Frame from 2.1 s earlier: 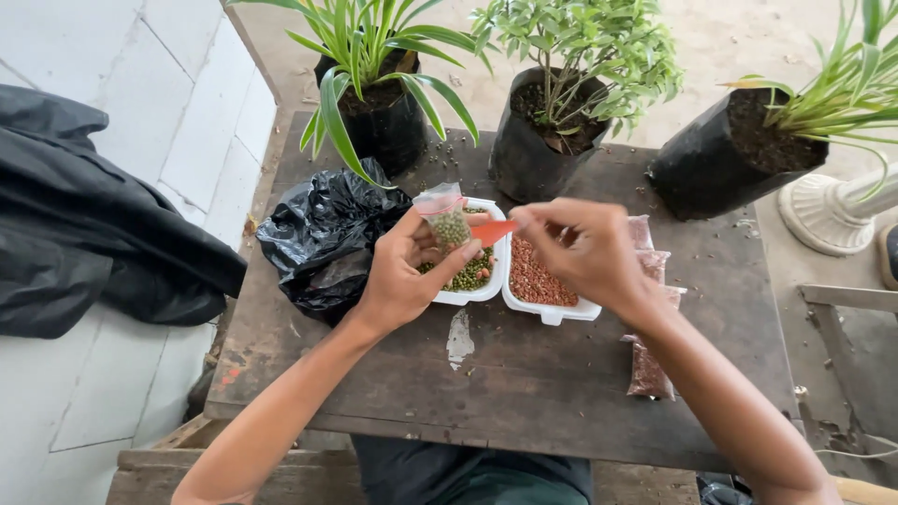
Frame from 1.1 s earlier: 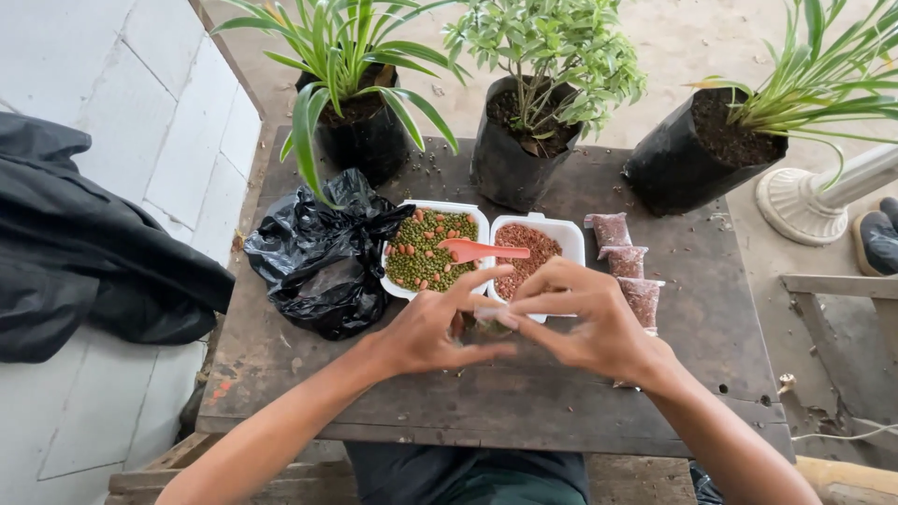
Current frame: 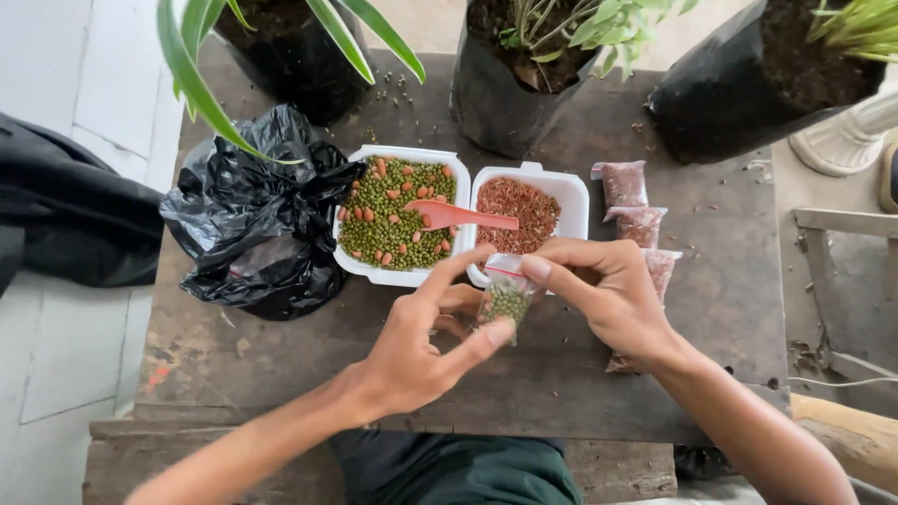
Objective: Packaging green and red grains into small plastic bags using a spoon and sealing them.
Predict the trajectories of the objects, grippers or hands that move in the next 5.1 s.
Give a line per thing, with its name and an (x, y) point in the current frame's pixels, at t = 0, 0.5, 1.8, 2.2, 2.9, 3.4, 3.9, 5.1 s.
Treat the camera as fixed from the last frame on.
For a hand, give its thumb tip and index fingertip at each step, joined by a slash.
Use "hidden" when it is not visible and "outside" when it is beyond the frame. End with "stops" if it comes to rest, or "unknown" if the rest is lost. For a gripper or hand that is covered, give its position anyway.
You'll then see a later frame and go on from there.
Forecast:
small zip bag of green beans: (507, 296) (506, 332) (506, 348) (497, 347) (512, 342) (500, 344) (503, 342) (513, 335)
left hand: (503, 330)/(490, 245) (506, 348)/(508, 326) (501, 345)/(501, 331) (494, 360)/(488, 332) (496, 343)/(498, 307) (497, 338)/(499, 328) (496, 339)/(499, 329) (505, 357)/(498, 331)
right hand: (529, 264)/(516, 273) (522, 335)/(513, 321) (518, 354)/(522, 335) (512, 359)/(511, 345) (529, 339)/(528, 331) (516, 336)/(514, 325) (516, 334)/(517, 329) (529, 347)/(535, 341)

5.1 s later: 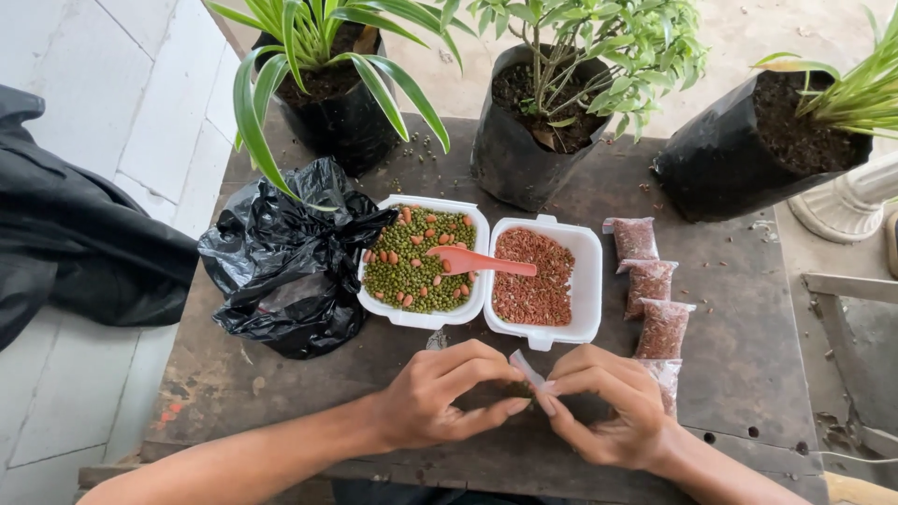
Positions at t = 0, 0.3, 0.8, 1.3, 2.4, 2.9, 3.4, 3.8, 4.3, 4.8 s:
left hand: (521, 403)/(515, 377) (524, 399)/(527, 370) (518, 385)/(531, 367) (523, 385)/(525, 375) (522, 390)/(520, 378) (522, 387)/(527, 375) (522, 384)/(527, 375) (515, 386)/(521, 376) (509, 377)/(512, 370) (531, 404)/(531, 366)
right hand: (545, 394)/(552, 389) (541, 392)/(542, 385) (537, 391)/(529, 374) (539, 382)/(551, 374) (542, 384)/(535, 370) (541, 383)/(540, 371) (538, 381)/(535, 372) (540, 381)/(540, 373) (546, 374)/(549, 371) (539, 383)/(545, 381)

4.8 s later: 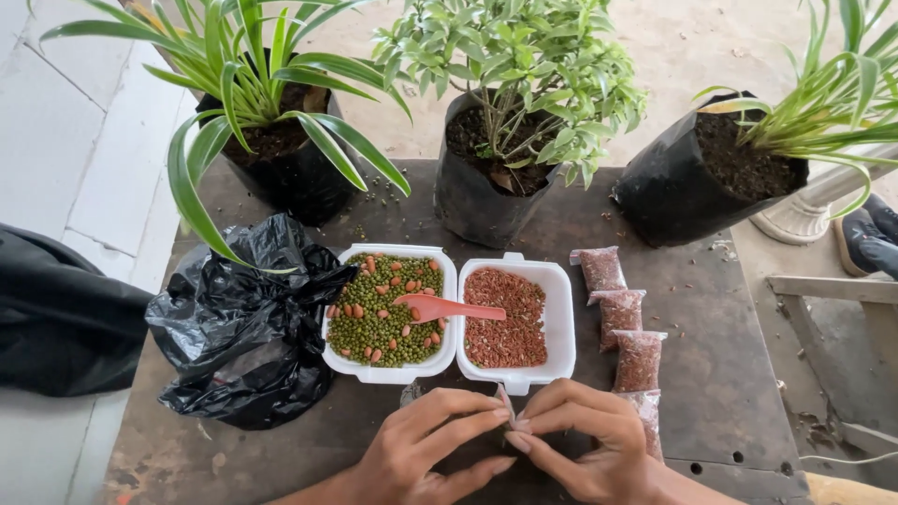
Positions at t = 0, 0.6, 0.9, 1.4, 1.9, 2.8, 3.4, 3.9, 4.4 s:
small zip bag of green beans: (508, 417) (509, 428) (503, 440) (498, 433) (493, 440) (505, 467) (506, 441) (497, 431) (498, 452)
left hand: (507, 459)/(503, 417) (487, 437)/(506, 420) (495, 450)/(503, 431) (488, 446)/(496, 431) (479, 474)/(483, 413) (517, 485)/(519, 461) (512, 471)/(529, 436) outside/(500, 404) (504, 475)/(495, 419)
right hand: (514, 433)/(520, 430) (513, 427)/(527, 389) (508, 437)/(513, 427) (515, 421)/(524, 415) (521, 457)/(515, 439) (528, 463)/(523, 460) (520, 410)/(525, 437) (505, 454)/(502, 443) (509, 445)/(514, 466)

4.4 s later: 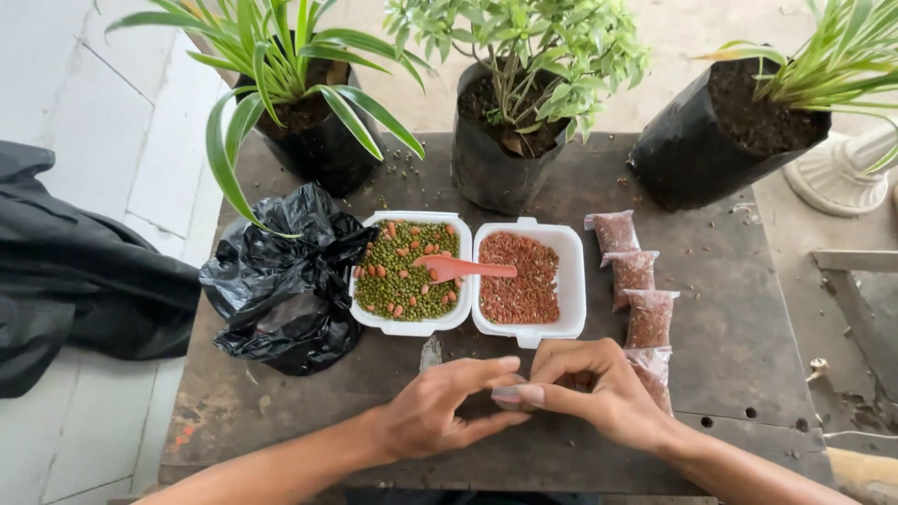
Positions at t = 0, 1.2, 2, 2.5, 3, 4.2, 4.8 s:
small zip bag of green beans: (511, 397) (516, 412) (483, 397) (298, 306) (272, 210) (262, 271) (255, 307)
black plastic bag: (285, 281) (285, 281) (285, 281) (285, 281) (278, 274) (218, 232) (215, 233)
left hand: (517, 419)/(506, 365) (516, 431)/(513, 400) (479, 409)/(483, 389) (296, 318)/(292, 291) (287, 308)/(260, 219) (197, 276)/(177, 211) (200, 274)/(177, 212)
right hand: (521, 390)/(526, 410) (524, 396)/(532, 417) (492, 422)/(496, 397) (317, 327)/(302, 299) (291, 214)/(285, 193) (257, 257)/(269, 262) (244, 293)/(261, 295)

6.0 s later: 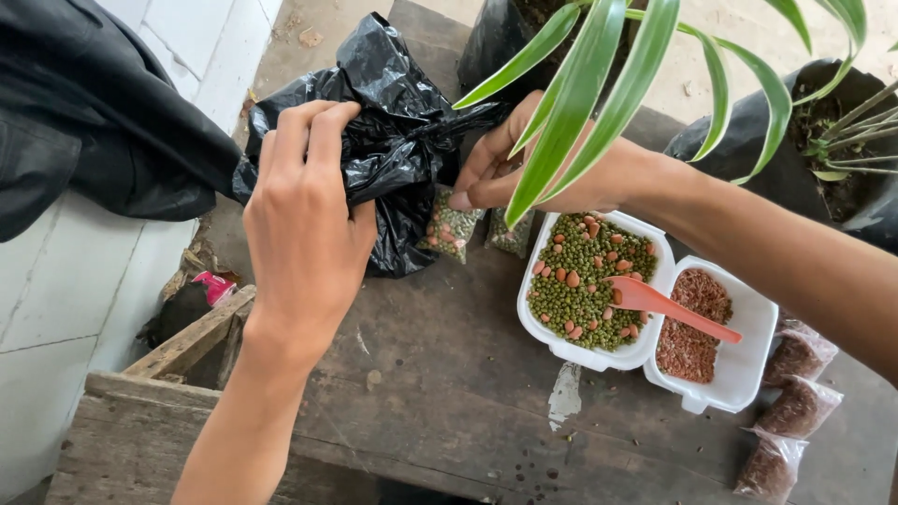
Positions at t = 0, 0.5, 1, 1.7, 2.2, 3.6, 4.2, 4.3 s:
small zip bag of green beans: (452, 224) (485, 262) (494, 263) (491, 257) (481, 228) (489, 232) stops
black plastic bag: (376, 147) (374, 151) (376, 152) (375, 155) (374, 150) (396, 410) (391, 410) (401, 420)
small zip bag of green beans: (511, 224) (511, 224) (511, 224) (504, 197) (501, 176) (511, 181) stops
left hand: (349, 204)/(354, 113) (347, 204)/(362, 119) (364, 209)/(368, 121) (353, 196)/(364, 117) (358, 201)/(358, 117) outside/(348, 475) (398, 504)/(287, 429) (360, 500)/(286, 437)
right hand: (454, 207)/(458, 206) (490, 242)/(495, 253) (508, 258)/(520, 233) (557, 237)/(469, 269) (482, 235)/(552, 229) (496, 504)/(506, 461) (479, 424)/(484, 412) (503, 414)/(496, 413)

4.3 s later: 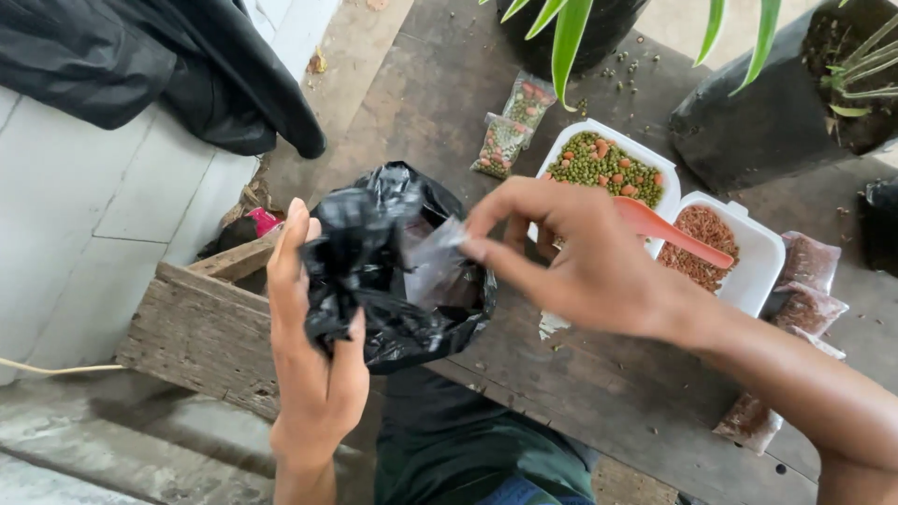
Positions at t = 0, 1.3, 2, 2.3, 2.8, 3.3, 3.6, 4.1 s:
black plastic bag: (393, 267) (405, 247) stops
empty clear zip bag with red strip: (435, 261) (756, 286) (701, 315) (690, 322) (702, 345) (704, 344) (705, 345) (726, 346)
left hand: (347, 296)/(296, 222) (791, 272)/(783, 264) (734, 311)/(727, 300) (716, 311)/(705, 319) (721, 339)/(731, 329) (742, 398)/(788, 335) (740, 392)/(781, 338) (732, 371)/(772, 342)
right hand: (470, 248)/(464, 245) (737, 361)/(727, 342) (747, 304)/(737, 307) (738, 315)/(709, 334) (709, 345)/(706, 348) (715, 320)/(703, 325) (720, 326)/(709, 334) (775, 346)/(775, 304)

